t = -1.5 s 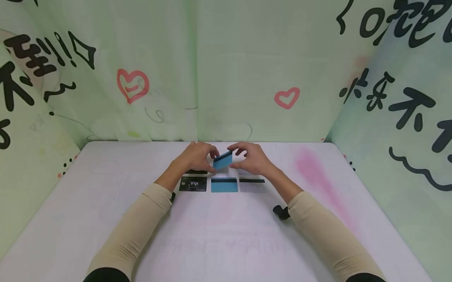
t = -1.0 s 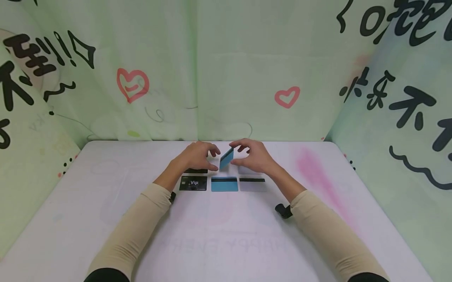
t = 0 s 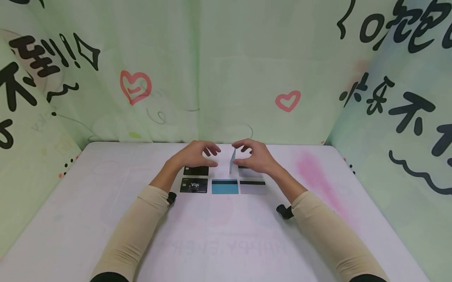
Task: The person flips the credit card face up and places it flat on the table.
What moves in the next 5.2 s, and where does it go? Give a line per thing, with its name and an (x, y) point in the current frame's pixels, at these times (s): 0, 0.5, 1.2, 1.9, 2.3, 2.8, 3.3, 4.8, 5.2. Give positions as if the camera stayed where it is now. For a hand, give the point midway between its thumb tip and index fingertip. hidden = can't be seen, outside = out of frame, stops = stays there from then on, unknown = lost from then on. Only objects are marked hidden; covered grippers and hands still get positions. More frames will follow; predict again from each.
right hand: (239, 153) (239, 154) (236, 156) (236, 163) (235, 165) (236, 164) (238, 163) (235, 161) (235, 161)

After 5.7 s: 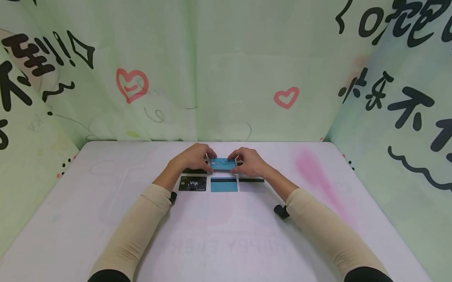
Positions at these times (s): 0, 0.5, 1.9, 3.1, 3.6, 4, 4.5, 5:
left hand: (222, 163) (222, 166) (222, 167) (222, 175) (222, 181) stops
right hand: (236, 165) (236, 168) (236, 168) (238, 174) (237, 180) (237, 182) stops

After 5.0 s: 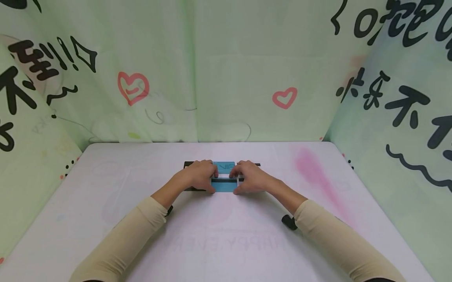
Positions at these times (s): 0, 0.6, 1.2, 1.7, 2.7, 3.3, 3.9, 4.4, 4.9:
blue VIP card: (224, 185) (224, 186) (224, 187) (225, 187) (224, 183) (224, 181) (231, 177) (237, 176) (238, 175)
right hand: (238, 184) (239, 184) (239, 185) (238, 185) (238, 182) (239, 178) (246, 172) (247, 169) (245, 167)

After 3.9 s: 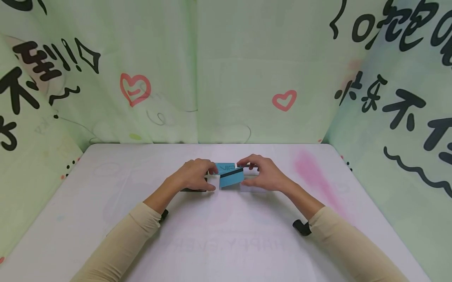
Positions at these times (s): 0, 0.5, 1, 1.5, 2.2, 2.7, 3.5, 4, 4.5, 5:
right hand: (246, 173) (247, 170) (245, 168) (241, 169) (238, 173) (239, 178) (237, 180) stops

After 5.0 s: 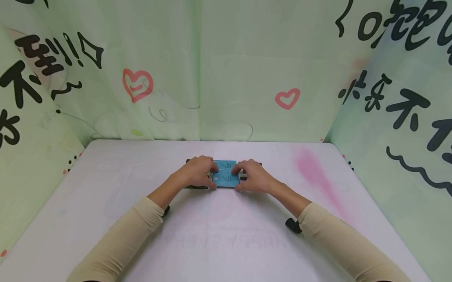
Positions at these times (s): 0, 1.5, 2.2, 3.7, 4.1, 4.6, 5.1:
left hand: (223, 179) (224, 180) (238, 168) (249, 167) stops
right hand: (239, 181) (242, 179) (253, 168) (266, 166) stops

